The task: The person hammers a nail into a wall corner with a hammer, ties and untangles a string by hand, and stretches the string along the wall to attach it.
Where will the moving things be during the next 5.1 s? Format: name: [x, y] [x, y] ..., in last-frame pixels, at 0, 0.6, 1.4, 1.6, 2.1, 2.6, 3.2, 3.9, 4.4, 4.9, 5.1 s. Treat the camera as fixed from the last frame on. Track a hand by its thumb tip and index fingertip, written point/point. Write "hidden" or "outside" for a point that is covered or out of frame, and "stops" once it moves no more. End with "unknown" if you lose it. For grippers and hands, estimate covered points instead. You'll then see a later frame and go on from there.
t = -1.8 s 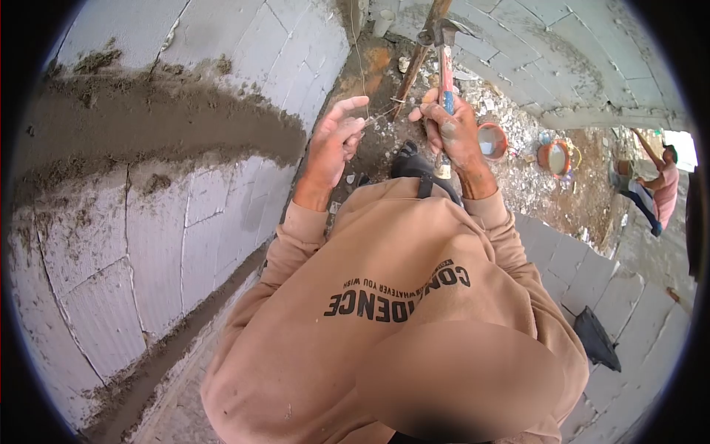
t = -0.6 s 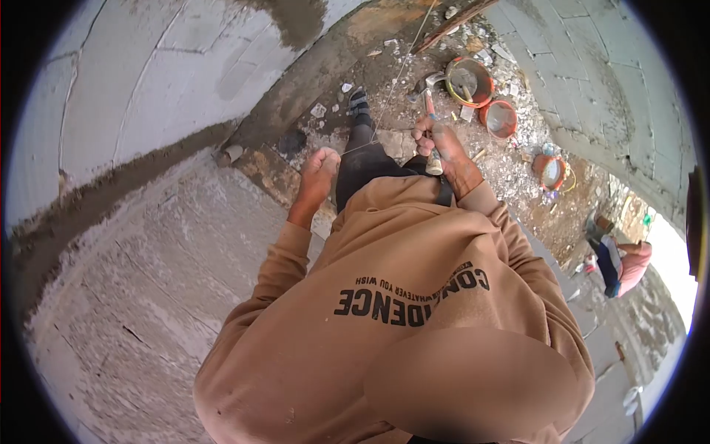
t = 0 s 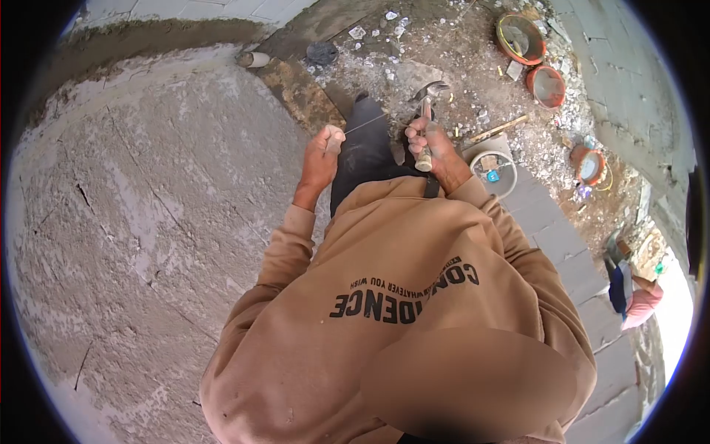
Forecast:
claw hammer: [427, 117] [460, 177] [483, 194] [479, 200] hidden hidden hidden hidden hidden hidden hidden
thin white string: [366, 122] [463, 132] [471, 68] [489, 78] [466, 68] [378, 37] [362, 75] [385, 71] [396, 61] [418, 39] [405, 72]
left hand: [341, 133]/[342, 140] [433, 155]/[449, 143] [442, 130]/[445, 128] [467, 121]/[470, 122] [453, 94]/[459, 98] [366, 77]/[375, 77] [331, 93]/[337, 90] [363, 114]/[372, 107] [382, 103]/[386, 93] [388, 96]/[390, 94] [382, 93]/[383, 96]
right hand: [416, 124]/[415, 123] [427, 186]/[433, 189] [471, 194]/[470, 195] [493, 195]/[500, 193] [467, 123]/[459, 109] [397, 64]/[389, 48] [365, 104]/[355, 99] [382, 104]/[376, 106] [401, 80]/[395, 80] [394, 92]/[377, 83] [400, 59]/[396, 51]

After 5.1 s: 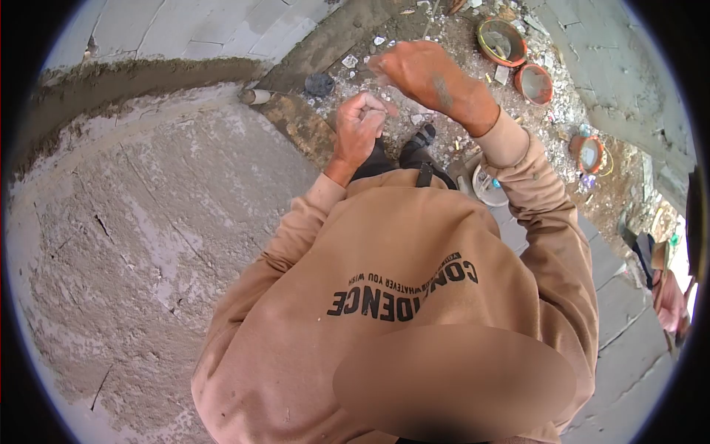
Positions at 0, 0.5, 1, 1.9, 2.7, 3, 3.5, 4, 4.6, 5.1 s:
thin white string: [397, 89] [413, 84] [424, 95] [340, 93] [308, 86] [295, 84] [299, 92] [316, 101] [313, 103] [321, 100]
left hand: [380, 111]/[382, 114] [395, 118]/[400, 118] [402, 130]/[407, 129] [326, 129]/[330, 126] [293, 117]/[300, 111] [286, 117]/[293, 114] [279, 122]/[287, 123] [297, 131]/[302, 135] [300, 145]/[313, 133] [307, 143]/[316, 142]
right hand: [391, 78]/[387, 72] [425, 120]/[427, 105] [422, 159]/[419, 135] [345, 140]/[342, 136] [325, 97]/[307, 86] [305, 104]/[305, 86] [297, 128]/[296, 125] [329, 120]/[328, 116] [299, 112]/[308, 122] [308, 109]/[327, 134]

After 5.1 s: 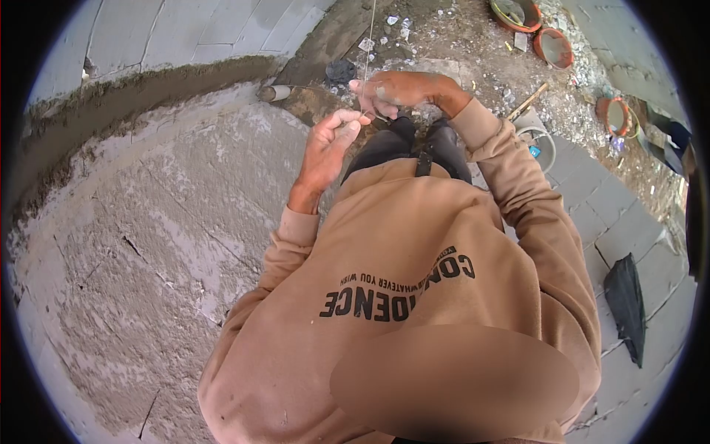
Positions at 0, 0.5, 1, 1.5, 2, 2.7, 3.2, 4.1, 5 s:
thin white string: [365, 78] [348, 61] [390, 86] [370, 85] [399, 64] [476, 22] [446, 26] [333, 76] [338, 73]
left hand: [357, 125]/[366, 123] [342, 107]/[352, 109] [377, 111]/[383, 111] [363, 110]/[370, 111] [389, 102]/[394, 100] [470, 45]/[470, 52] [445, 58]/[444, 62] [347, 103]/[348, 107] [348, 104]/[350, 108]
right hand: [352, 88]/[374, 114] [357, 68]/[357, 54] [395, 146]/[401, 137] [400, 122]/[396, 114] [410, 93]/[412, 89] [505, 83]/[503, 81] [483, 86]/[487, 75] [374, 90]/[366, 89] [398, 93]/[377, 88]

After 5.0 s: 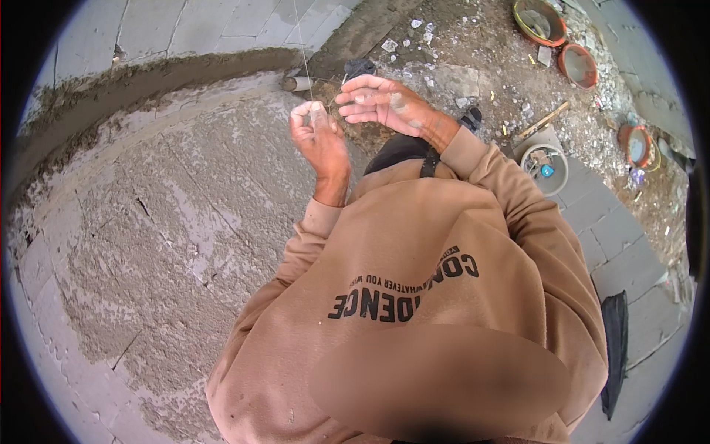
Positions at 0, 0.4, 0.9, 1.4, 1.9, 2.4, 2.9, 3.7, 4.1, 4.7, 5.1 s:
thin white string: [308, 78] [310, 76] [310, 77] [312, 75] [314, 71] [312, 73] [316, 73] [319, 74] stops
right hand: [361, 96]/[347, 91] [361, 74]/[340, 80] [360, 98]/[346, 94] [363, 86]/[330, 54] [362, 95]/[340, 81] [352, 113]/[342, 108] [342, 112]/[341, 106] [341, 118]/[334, 109] [345, 114]/[341, 107] [358, 83]/[360, 81] [347, 82]/[352, 82]

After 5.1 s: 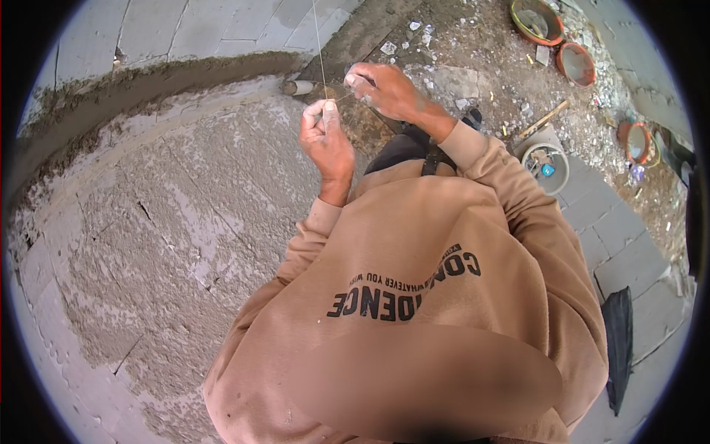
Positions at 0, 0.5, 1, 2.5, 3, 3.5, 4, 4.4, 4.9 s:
thin white string: [324, 80] [325, 72] [328, 71] [435, 82] [405, 63] [418, 85] hidden hidden hidden
left hand: [329, 106]/[328, 102] [330, 98]/[330, 96] [329, 84]/[331, 85] [422, 59]/[421, 81] [391, 45]/[392, 47] [294, 47]/[300, 53] [310, 96]/[317, 102] [367, 15]/[369, 24] unknown
right hand: [349, 83]/[354, 83] [356, 117]/[350, 102] [411, 114]/[408, 116] [450, 72]/[445, 81] [420, 86]/[419, 78] [496, 124]/[495, 124] [574, 185]/[580, 179] [537, 25]/[540, 18] unknown

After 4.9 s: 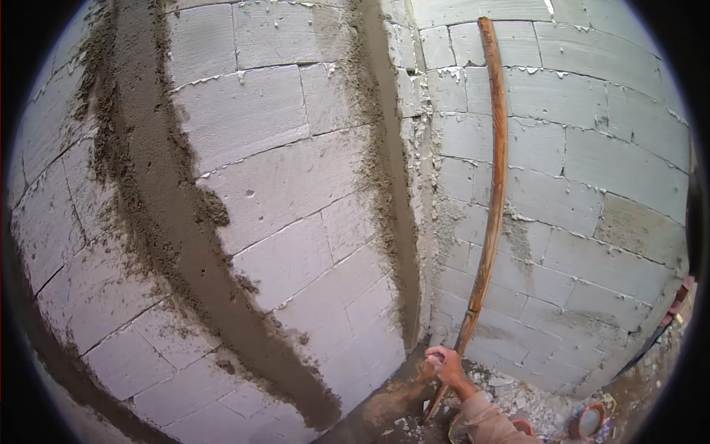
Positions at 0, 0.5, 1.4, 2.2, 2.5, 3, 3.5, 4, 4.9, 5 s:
thin white string: hidden [408, 150] [408, 16] [432, 58] [385, 97] [217, 320] outside outside outside outside
left hand: [369, 364]/[370, 364] [363, 262]/[363, 262] [372, 130]/[367, 128] [371, 169]/[362, 169] [375, 192]/[366, 191] [269, 311]/[269, 284] unknown
right hand: [429, 357]/[428, 351] [409, 156]/[407, 148] [406, 20]/[406, 17] [414, 26]/[410, 16] [421, 71]/[419, 73] [360, 320]/[361, 322] [340, 393]/[342, 390] [357, 402]/[359, 400] outside outside

